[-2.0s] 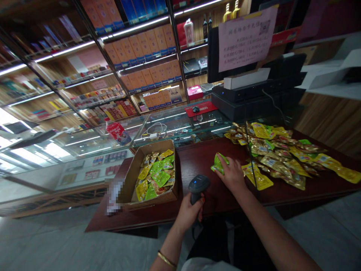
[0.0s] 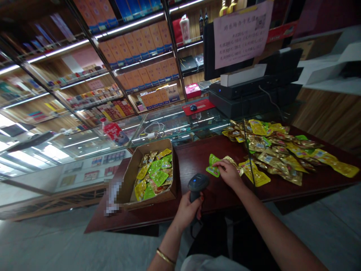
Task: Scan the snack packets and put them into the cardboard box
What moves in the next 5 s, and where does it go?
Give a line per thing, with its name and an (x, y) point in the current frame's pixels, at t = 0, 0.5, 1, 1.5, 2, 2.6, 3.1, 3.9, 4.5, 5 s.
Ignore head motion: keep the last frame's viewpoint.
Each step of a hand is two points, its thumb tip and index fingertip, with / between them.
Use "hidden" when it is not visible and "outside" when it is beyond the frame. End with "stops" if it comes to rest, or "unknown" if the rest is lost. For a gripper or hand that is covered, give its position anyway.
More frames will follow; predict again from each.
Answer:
black handheld barcode scanner: (197, 185) (197, 185) (196, 185) (196, 186) (197, 186) (198, 184) (198, 178) (196, 179) (188, 184) (188, 184)
green snack packet: (214, 166) (214, 166) (193, 160) (156, 169) stops
gold snack packet: (231, 163) (231, 163) (231, 163) (231, 163) (221, 165) (216, 166) (214, 171) (216, 169) (179, 161) hidden
left hand: (204, 197)/(202, 196) (205, 198)/(202, 197) (204, 196)/(201, 194) (203, 197)/(201, 196) (203, 195)/(201, 195) (207, 195)/(203, 195) (206, 188)/(203, 189) (203, 193)/(200, 193) (195, 192)/(193, 193) (195, 192)/(193, 194)
right hand: (219, 167)/(213, 167) (219, 166)/(213, 167) (197, 161)/(192, 155) (199, 156)/(192, 148) (224, 165)/(217, 155) (221, 168)/(218, 158) (218, 172)/(213, 159) (219, 171)/(214, 157) (187, 157)/(184, 147) (212, 165)/(211, 154)

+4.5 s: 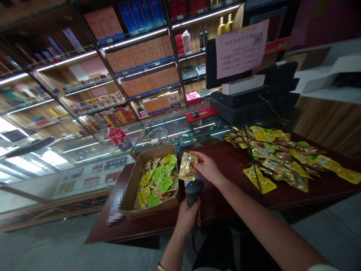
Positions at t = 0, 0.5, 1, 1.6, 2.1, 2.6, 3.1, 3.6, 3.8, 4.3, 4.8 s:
black handheld barcode scanner: (193, 190) (193, 191) (193, 191) (195, 191) (195, 190) (204, 190) (204, 189) (205, 190) (206, 191) (203, 197) (202, 196)
yellow snack packet: (259, 179) (259, 179) (226, 176) (213, 182) (217, 179) (216, 184) stops
left hand: (202, 198)/(198, 200) (201, 198)/(199, 201) (202, 199)/(199, 201) (202, 200)/(199, 202) (204, 199)/(200, 201) (213, 203)/(208, 205) (213, 203)/(208, 204) (215, 203)/(209, 206) (214, 206)/(209, 207) (211, 213)/(207, 214) (209, 211)/(206, 212)
right hand: (192, 163)/(189, 153) (217, 171)/(216, 159) (223, 183)/(221, 174) (212, 183)/(219, 169) (218, 182)/(216, 173) (220, 178)/(214, 174) (217, 181)/(214, 176) (218, 181)/(213, 173) stops

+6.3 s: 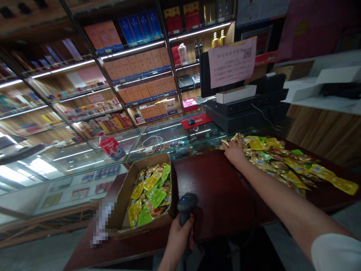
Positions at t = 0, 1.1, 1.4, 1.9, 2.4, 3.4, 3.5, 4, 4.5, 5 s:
black handheld barcode scanner: (186, 205) (187, 207) (187, 207) (187, 209) stops
gold snack packet: hidden (211, 170) (200, 184) (202, 185) (200, 187) (201, 186) (200, 185) (200, 185) (200, 183) (160, 181)
left hand: (194, 215)/(192, 219) (195, 217)/(193, 220) (195, 217)/(193, 220) (197, 219)/(194, 221) (198, 222)/(194, 223) (197, 226)/(193, 226) (197, 227)/(193, 227) (197, 228)/(194, 230) (196, 224)/(194, 227) (193, 219)/(191, 224)
right hand: (226, 151)/(224, 144) (214, 175)/(207, 170) (207, 192)/(198, 186) (205, 190)/(202, 177) (206, 190)/(199, 184) (206, 195)/(197, 185) (206, 195)/(197, 186) (207, 195)/(197, 185) (206, 194)/(198, 184) (167, 188)/(161, 177)

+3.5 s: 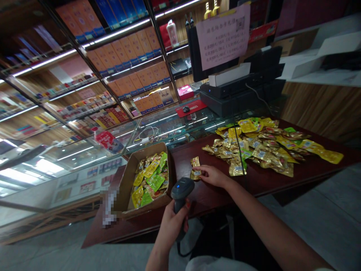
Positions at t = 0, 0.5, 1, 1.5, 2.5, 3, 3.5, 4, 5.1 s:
gold snack packet: (196, 169) (196, 169) (196, 167) (157, 168) (161, 183) stops
gold snack packet: (209, 150) (209, 150) (209, 150) (209, 150) (197, 170) (199, 168) (199, 168) (201, 169) (199, 173)
right hand: (201, 177)/(193, 169) (202, 177)/(193, 169) (201, 176)/(194, 168) (163, 173)/(157, 164) (201, 171)/(195, 162) (198, 168)/(200, 160) (199, 169)/(198, 165) (199, 170)/(198, 163) (198, 174)/(193, 162)

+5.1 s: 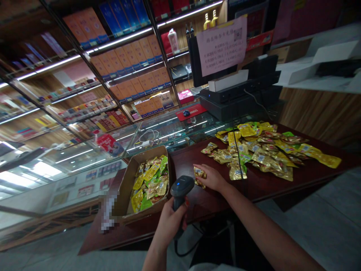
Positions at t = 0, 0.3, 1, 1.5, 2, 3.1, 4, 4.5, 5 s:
gold snack packet: (200, 176) (200, 176) (200, 168) (151, 172) hidden hidden hidden hidden hidden
gold snack packet: (209, 148) (209, 148) (209, 148) (209, 148) (193, 163) (198, 173) (198, 171) (198, 171) (197, 167)
left hand: (189, 201)/(187, 204) (189, 203)/(188, 204) (191, 201)/(189, 205) (188, 200)/(188, 203) (189, 200)/(188, 204) (190, 195)/(189, 196) (187, 197)/(186, 198) (188, 198)/(186, 202) (192, 198)/(190, 201)
right hand: (198, 177)/(193, 165) (198, 177)/(193, 165) (201, 170)/(198, 162) (170, 163)/(166, 158) (197, 165)/(195, 164) (201, 176)/(196, 164) (202, 177)/(195, 164) (202, 176)/(195, 164) (200, 170)/(200, 159)

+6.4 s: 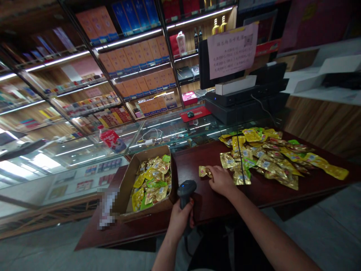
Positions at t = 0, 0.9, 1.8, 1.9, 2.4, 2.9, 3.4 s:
gold snack packet: (205, 172) (207, 173) (206, 175) (206, 175) (205, 174) (155, 167) (155, 167)
right hand: (212, 178)/(207, 167) (211, 174)/(204, 174) (207, 176)/(202, 165) (207, 175)/(202, 165) (208, 172)/(204, 163) (163, 164)/(159, 156) (222, 162)/(222, 156)

